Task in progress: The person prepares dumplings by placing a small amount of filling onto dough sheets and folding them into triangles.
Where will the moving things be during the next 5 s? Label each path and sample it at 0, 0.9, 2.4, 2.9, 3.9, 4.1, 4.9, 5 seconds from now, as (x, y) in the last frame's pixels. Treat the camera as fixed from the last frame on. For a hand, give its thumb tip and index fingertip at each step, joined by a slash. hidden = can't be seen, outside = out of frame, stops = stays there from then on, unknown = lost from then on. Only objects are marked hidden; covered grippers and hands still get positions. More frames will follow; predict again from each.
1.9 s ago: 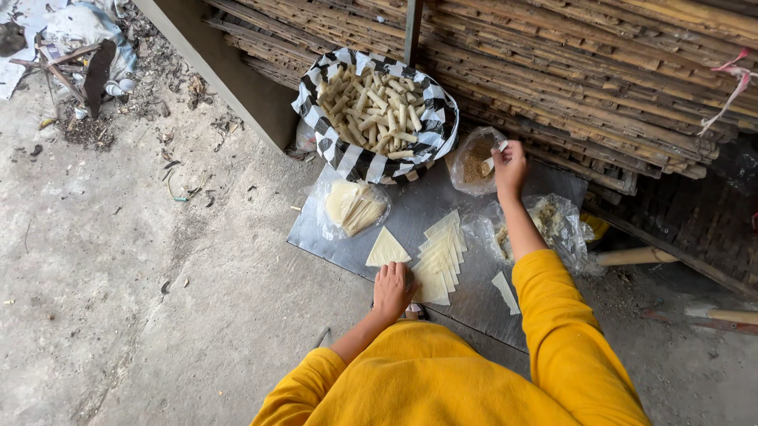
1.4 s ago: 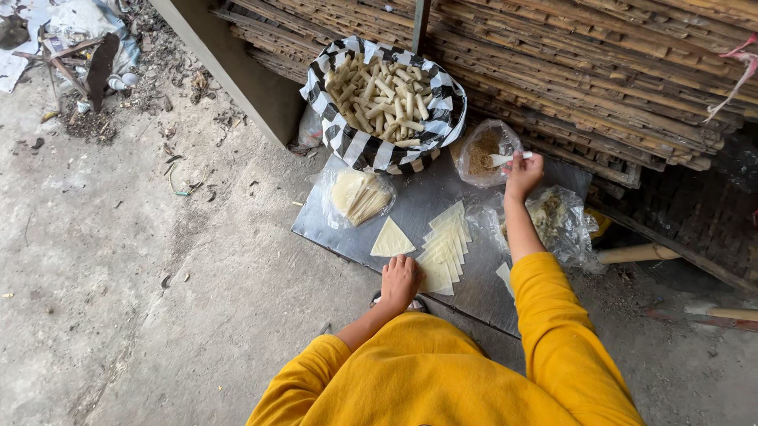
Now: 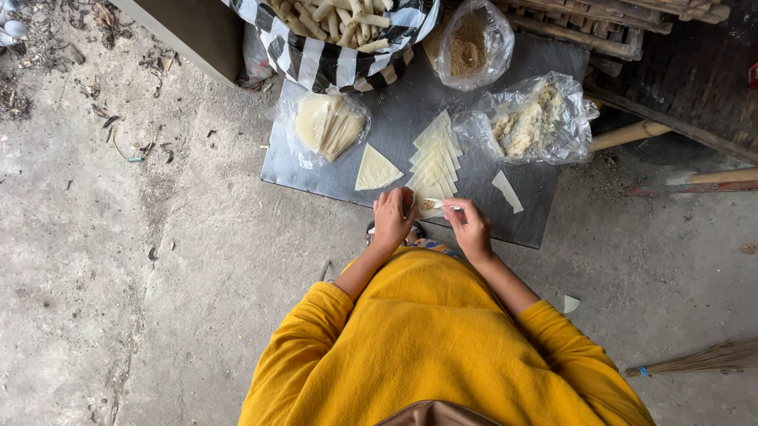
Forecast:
white plastic spoon: (436, 205) (473, 64) (462, 76) stops
left hand: (414, 208)/(409, 195) (416, 208)/(409, 191) (423, 199)/(419, 198) (422, 206)/(421, 201) (424, 199)/(421, 197) (424, 197)/(419, 194) (428, 192)/(423, 189) (426, 190)/(422, 188)
right hand: (447, 209)/(449, 204) (474, 70)/(479, 54) (435, 207)/(440, 190) (435, 205)/(438, 192) (435, 201)/(443, 187) (438, 201)/(439, 196) stops

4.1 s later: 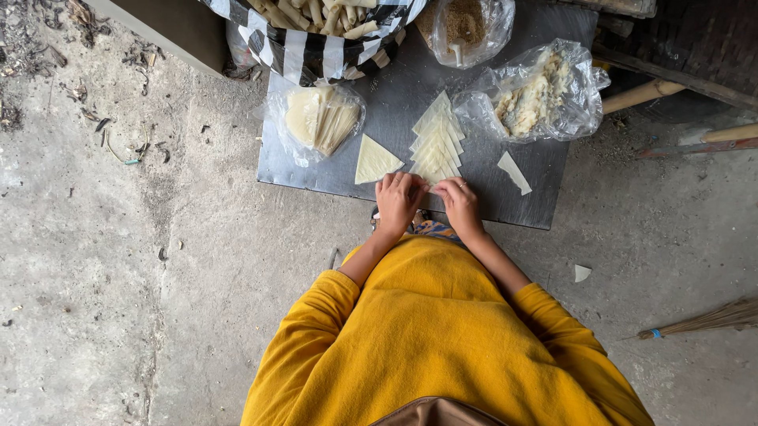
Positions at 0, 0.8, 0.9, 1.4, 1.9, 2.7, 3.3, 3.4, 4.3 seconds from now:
triangular dough sheet: (431, 187) (433, 184) (433, 182) (429, 186) (443, 171) hidden hidden hidden hidden
narrow dough strip: (514, 173) (514, 173) (514, 173) (514, 173) (514, 173) (478, 187) (452, 197) (427, 197) (442, 197)
right hand: (440, 190)/(440, 185) (442, 187)/(441, 181) (443, 187)/(442, 181) (446, 199)/(437, 183) (447, 185)/(445, 165) (466, 68)/(464, 48) (454, 186)/(456, 184) (435, 192)/(438, 189) (448, 71)/(453, 49)

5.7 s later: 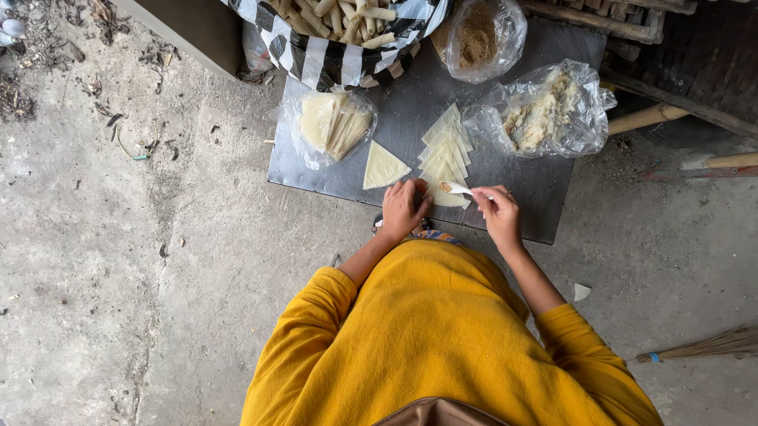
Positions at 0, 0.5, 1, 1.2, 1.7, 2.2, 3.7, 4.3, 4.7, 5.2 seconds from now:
white plastic spoon: (459, 189) (478, 142) (481, 56) (481, 56) (481, 56) (481, 56) (481, 56) (481, 56) (482, 49) (483, 42)
triangular dough sheet: (448, 194) (448, 194) (448, 194) (447, 195) (447, 193) (443, 192) (441, 182) (453, 162) hidden hidden
left hand: (430, 197)/(423, 186) (430, 198)/(422, 185) (431, 199)/(422, 186) (436, 203)/(426, 187) (432, 203)/(436, 197) (437, 195)/(434, 190) (439, 181)/(428, 171) (424, 179)/(418, 177) (426, 184)/(425, 175) (426, 183)/(424, 174)
right hand: (476, 195)/(475, 191) (493, 155)/(493, 153) (498, 102)/(512, 75) (472, 181)/(479, 184) (458, 193)/(463, 193) (450, 194)/(449, 189) (457, 192)/(448, 180) (455, 168)/(458, 156) (474, 7)/(470, 7) (492, 53)/(493, 47)

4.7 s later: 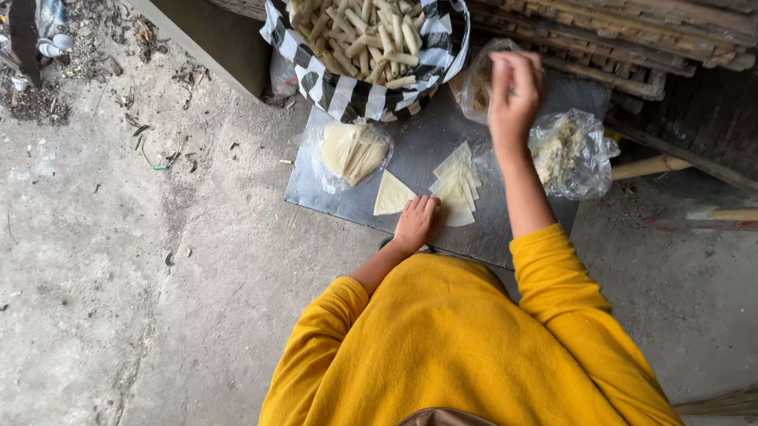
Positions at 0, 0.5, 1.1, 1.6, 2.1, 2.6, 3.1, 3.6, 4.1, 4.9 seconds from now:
white plastic spoon: (498, 94) (500, 88) (505, 97) (509, 96) (488, 182) (462, 217) (503, 118) (490, 99) stops
right hand: (494, 58)/(490, 58) (507, 98)/(509, 93) (525, 110)/(522, 108) (523, 107)/(520, 105) (513, 195)/(507, 191) (487, 236)/(483, 227) (513, 148)/(516, 133) (495, 180)/(499, 179) (458, 222)/(462, 218) (457, 209)/(459, 206)

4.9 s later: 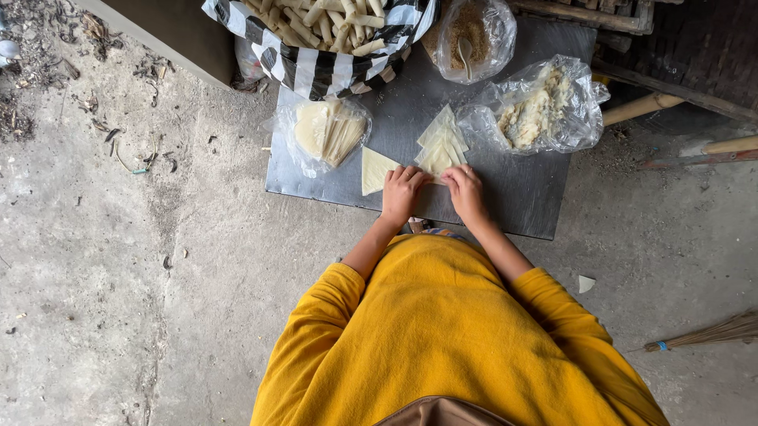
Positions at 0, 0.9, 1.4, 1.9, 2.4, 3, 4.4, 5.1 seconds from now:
white plastic spoon: (464, 56) (464, 56) (464, 56) (464, 56) (464, 56) (458, 56) (469, 130) (467, 124)
triangular dough sheet: (435, 179) (436, 184) (440, 186) (436, 175) (460, 140) hidden hidden hidden
left hand: (424, 184)/(427, 179) (434, 189)/(428, 186) (435, 187)/(423, 180) (420, 167)/(413, 162) (424, 170)/(413, 167) (421, 166)/(414, 162) (421, 171)/(412, 159) (421, 179)/(413, 162)
right hand: (445, 179)/(446, 176) (449, 190)/(447, 183) (456, 209)/(444, 196) (455, 183)/(449, 156) (466, 153)/(475, 150) (455, 84)/(461, 59) (489, 141)/(485, 135) (485, 141)/(483, 129)

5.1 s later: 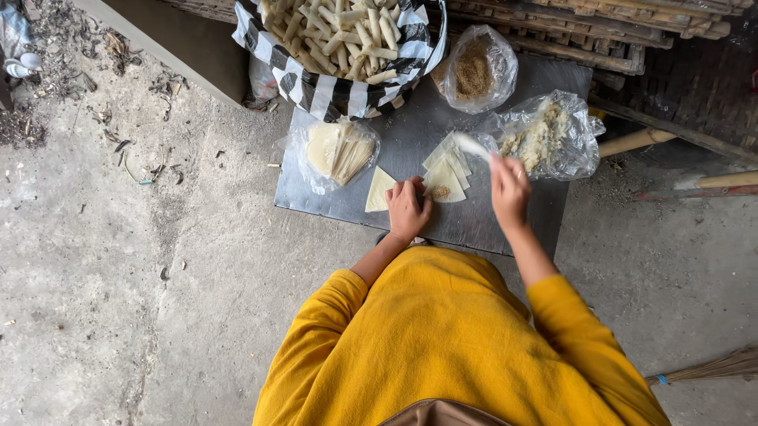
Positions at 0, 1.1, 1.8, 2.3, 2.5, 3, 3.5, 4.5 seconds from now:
white plastic spoon: (474, 147) (472, 64) stops
triangular dough sheet: (443, 186) (446, 185) (445, 184) (445, 185) (445, 185) (442, 190) (442, 180) (391, 71)
left hand: (428, 197)/(421, 180) (432, 192)/(436, 187) (438, 182)/(435, 180) (438, 181)/(432, 181) (437, 181)/(432, 180) (439, 190)/(435, 189) (432, 180)/(428, 170) (426, 180)/(422, 176)
right hand: (491, 164)/(489, 152) (446, 200)/(449, 188) (450, 183)/(452, 178) (452, 182)/(454, 180) (453, 186)/(454, 181) (453, 191)/(450, 188) (459, 200)/(455, 176) (488, 75)/(493, 70)

